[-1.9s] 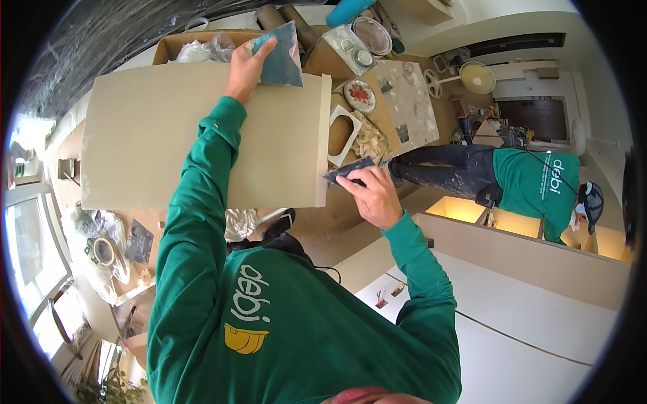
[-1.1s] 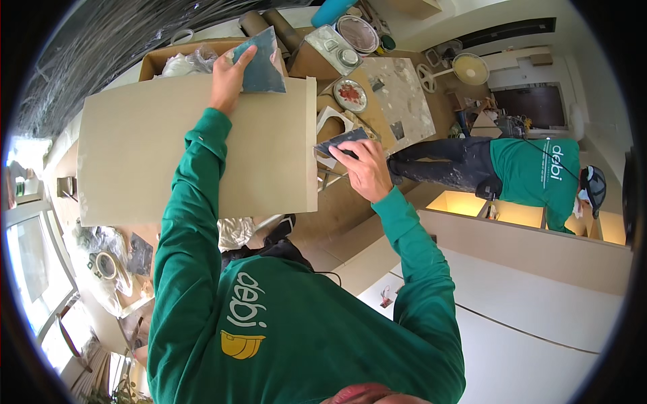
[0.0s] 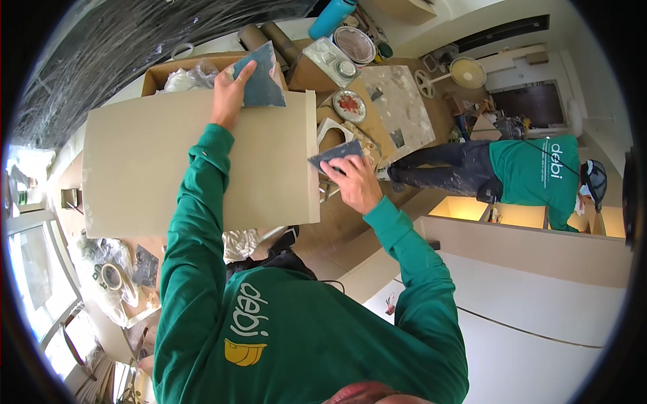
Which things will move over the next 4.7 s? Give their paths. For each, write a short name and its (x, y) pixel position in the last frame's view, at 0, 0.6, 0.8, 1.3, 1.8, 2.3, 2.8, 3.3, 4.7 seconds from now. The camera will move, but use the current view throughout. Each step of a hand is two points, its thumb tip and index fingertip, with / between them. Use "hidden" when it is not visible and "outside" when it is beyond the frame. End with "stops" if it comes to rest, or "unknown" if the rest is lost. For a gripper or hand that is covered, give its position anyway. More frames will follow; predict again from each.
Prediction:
blue steel scraper blade with pink putty: (261, 79) (260, 78) (260, 78) (261, 78) (262, 78) (261, 77) (261, 77) (261, 77) (349, 199)
dark steel scraper blade: (336, 157) (335, 166) (340, 153) (336, 137) (333, 136) (334, 125) (335, 123) (333, 152) (393, 202)
left hand: (254, 63)/(254, 66) (252, 63)/(253, 66) (253, 62)/(253, 65) (253, 63)/(253, 66) (252, 63)/(252, 65) (253, 62)/(253, 65) (252, 62)/(252, 65) (252, 63)/(251, 64) (351, 171)/(356, 174)
right hand: (344, 178)/(326, 164) (345, 186)/(326, 175) (351, 174)/(333, 163) (346, 160)/(329, 146) (341, 157)/(324, 144) (340, 146)/(326, 130) (341, 141)/(328, 128) (341, 175)/(323, 165) (387, 226)/(394, 220)

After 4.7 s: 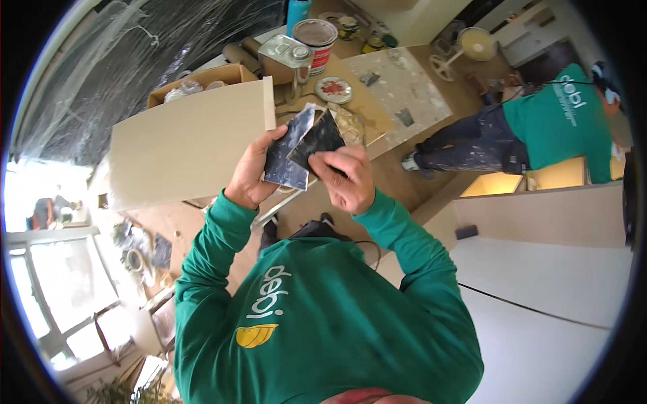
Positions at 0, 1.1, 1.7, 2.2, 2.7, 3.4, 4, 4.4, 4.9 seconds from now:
blue steel scraper blade with pink putty: (287, 154) (183, 147) (184, 150) (187, 151) (186, 157) (192, 161) (219, 149) (319, 95) (437, 127)
dark steel scraper blade: (317, 142) (273, 196) (271, 198) (275, 180) (275, 153) (279, 125) (310, 109) (383, 128) (444, 129)
left hand: (278, 126)/(290, 130) (179, 150)/(180, 148) (181, 152)/(182, 152) (183, 153)/(185, 155) (182, 157)/(185, 159) (186, 154)/(191, 158) (202, 139)/(214, 133) (296, 82)/(315, 79) (419, 100)/(430, 102)
right hand: (329, 174)/(314, 157) (279, 210)/(281, 198) (274, 212)/(275, 196) (278, 186)/(277, 177) (276, 164)/(278, 156) (278, 133)/(280, 126) (316, 101)/(317, 98) (381, 118)/(378, 133) (454, 118)/(445, 110)

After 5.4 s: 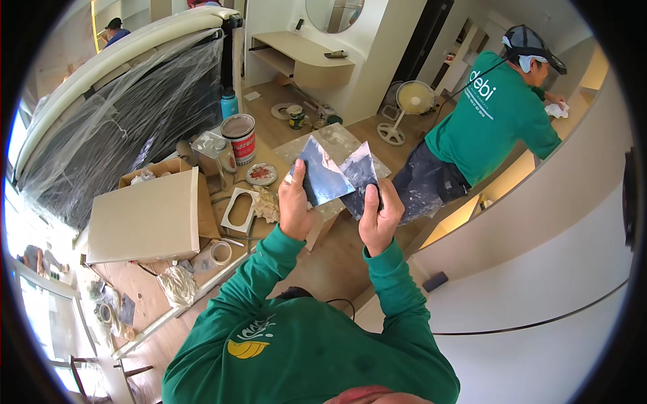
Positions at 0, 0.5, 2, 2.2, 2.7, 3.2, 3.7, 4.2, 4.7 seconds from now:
blue steel scraper blade with pink putty: (321, 175) (306, 167) (203, 191) (183, 179) (158, 164) (165, 168) stops
dark steel scraper blade: (361, 180) (369, 205) (247, 164) (225, 151) (208, 171) (214, 169) (209, 170) (208, 167) (209, 178)
left hand: (300, 162)/(315, 165) (283, 156)/(292, 154) (191, 172)/(204, 172) (174, 165)/(182, 164) (151, 157)/(157, 157) (158, 161)/(163, 162) stops
right hand: (369, 186)/(367, 186) (393, 194)/(384, 199) (274, 178)/(239, 174) (250, 161)/(214, 161) (222, 173)/(205, 171) (220, 169)/(212, 168) (215, 167)/(206, 167) (215, 168)/(206, 167) (217, 177)/(208, 177)

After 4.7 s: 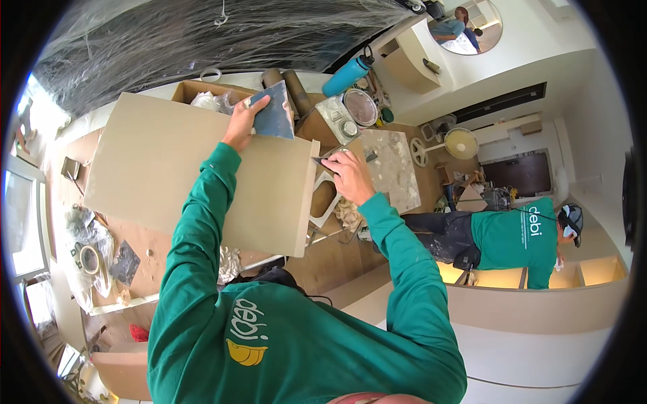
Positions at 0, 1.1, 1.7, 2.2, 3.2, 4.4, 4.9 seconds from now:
blue steel scraper blade with pink putty: (273, 113) (273, 112) (272, 112) (272, 113) (271, 114) (258, 107) (358, 271)
dark steel scraper blade: (327, 164) (326, 153) (323, 164) (324, 176) (326, 154) (330, 225) (384, 314)
left hand: (268, 97)/(271, 100) (268, 97)/(271, 100) (268, 97)/(271, 101) (268, 97)/(270, 100) (267, 98)/(269, 101) (249, 90)/(256, 92) (365, 253)/(368, 259)
right hand: (339, 170)/(326, 162) (339, 162)/(327, 150) (333, 176)/(324, 164) (336, 189)/(325, 175) (334, 166)/(325, 154) (339, 238)/(330, 223) (378, 322)/(390, 312)

